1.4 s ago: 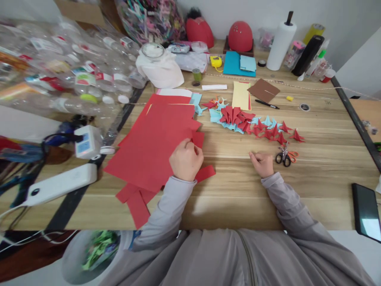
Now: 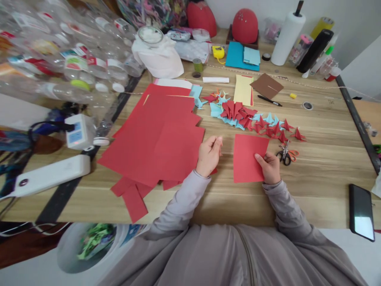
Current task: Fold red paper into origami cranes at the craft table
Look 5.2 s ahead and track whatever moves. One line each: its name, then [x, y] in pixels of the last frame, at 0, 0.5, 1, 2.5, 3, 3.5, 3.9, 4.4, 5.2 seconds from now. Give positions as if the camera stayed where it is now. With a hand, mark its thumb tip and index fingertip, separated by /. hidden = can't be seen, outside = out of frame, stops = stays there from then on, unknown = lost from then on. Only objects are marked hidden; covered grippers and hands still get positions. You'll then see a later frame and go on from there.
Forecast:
left hand: [222, 137]/[221, 149] [233, 144]/[234, 147] [227, 142]/[229, 148] [243, 150]/[242, 149] [240, 154]/[236, 147] [245, 158]/[238, 144] [244, 155]/[235, 142] [243, 155]/[235, 142] [240, 150]/[234, 139]

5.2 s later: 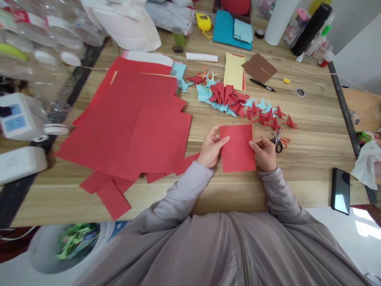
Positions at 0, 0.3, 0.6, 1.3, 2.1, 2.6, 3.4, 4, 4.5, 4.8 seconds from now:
left hand: [232, 138]/[225, 126] [227, 135]/[221, 128] [229, 139]/[223, 129] [226, 137]/[221, 128] [225, 133]/[222, 127] [228, 149]/[233, 146] [230, 155]/[230, 155] [232, 159]/[243, 158] [221, 155]/[227, 155] [217, 152]/[222, 150]
right hand: [249, 141]/[252, 145] [252, 140]/[254, 144] [256, 138]/[257, 145] [257, 140]/[255, 142] [246, 149]/[247, 146] [250, 147]/[247, 145] [241, 155]/[242, 152] [245, 156]/[244, 154] [243, 157]/[239, 157] [249, 153]/[246, 153]

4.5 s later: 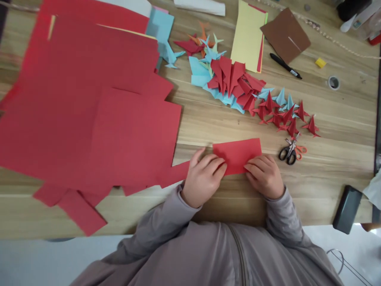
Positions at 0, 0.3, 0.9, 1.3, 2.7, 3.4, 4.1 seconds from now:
left hand: [221, 166]/[228, 165] [216, 162]/[223, 160] [237, 180]/[237, 165] [241, 182]/[236, 161] [241, 183]/[237, 160] [240, 184]/[237, 161] [239, 183]/[240, 162]
right hand: [248, 169]/[243, 169] [255, 165]/[252, 164] [254, 153]/[258, 159] [258, 157]/[260, 160] [258, 158]/[261, 163] [258, 158]/[261, 162] [261, 157]/[265, 158]

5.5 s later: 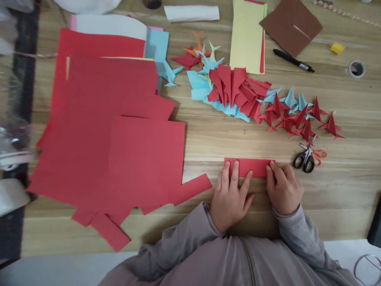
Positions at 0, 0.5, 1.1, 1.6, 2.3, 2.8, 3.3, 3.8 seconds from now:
left hand: [252, 195]/[252, 172] [253, 192]/[253, 171] [252, 190]/[256, 172] [253, 191]/[256, 171] [235, 191]/[227, 168] [250, 190]/[247, 171] stops
right hand: [268, 169]/[270, 163] [257, 173]/[271, 162] [253, 185]/[255, 172] [252, 189]/[255, 173] [254, 189]/[255, 173] [248, 182]/[253, 164] [250, 176]/[255, 159] [250, 174]/[254, 158]

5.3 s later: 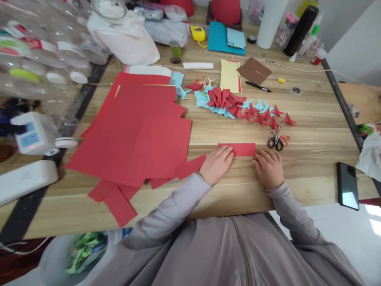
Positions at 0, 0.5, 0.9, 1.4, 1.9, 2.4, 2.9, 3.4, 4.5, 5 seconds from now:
small red paper square: [238, 149] [236, 143] [234, 145] [235, 149] [235, 143] [235, 149] [227, 139] [235, 149] [235, 153] [236, 155]
left hand: [231, 160]/[232, 154] [229, 151]/[234, 147] [228, 152]/[233, 148] [235, 155]/[234, 154] [223, 147]/[225, 146] [234, 154]/[235, 151] [218, 144]/[223, 144] [234, 154]/[234, 153] [235, 148]/[232, 154] [234, 145]/[233, 155]
right hand: [254, 161]/[255, 155] [245, 145]/[239, 144] [244, 149]/[237, 148] [240, 154]/[233, 153] [251, 146]/[245, 144] [244, 154]/[235, 153] [259, 140]/[255, 139] [242, 154]/[235, 154] [239, 151]/[239, 151] [239, 150]/[240, 154]

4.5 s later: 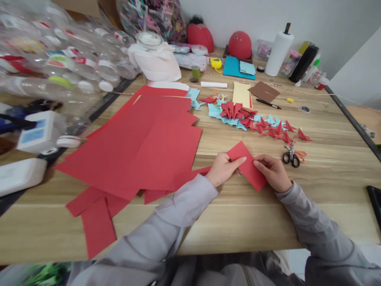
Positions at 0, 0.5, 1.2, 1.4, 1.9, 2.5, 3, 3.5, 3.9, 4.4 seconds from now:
small red paper square: [248, 165] [249, 167] [250, 167] [251, 173] [249, 175] [247, 177] [248, 177] [247, 176] [249, 166] [249, 152]
left hand: [249, 158]/[245, 166] [248, 155]/[245, 167] [250, 163]/[247, 158] [251, 160]/[242, 162] [246, 153]/[244, 157] [242, 149]/[242, 155] [242, 152]/[242, 154] [242, 151]/[241, 154] [249, 158]/[244, 162] [239, 153]/[235, 143]
right hand: [254, 163]/[252, 164] [253, 161]/[252, 167] [253, 166]/[247, 176] [258, 162]/[246, 169] [247, 171]/[249, 180] [246, 172]/[249, 182] [246, 171]/[248, 180] [245, 172]/[248, 180] [251, 164]/[250, 171] [257, 160]/[256, 161]

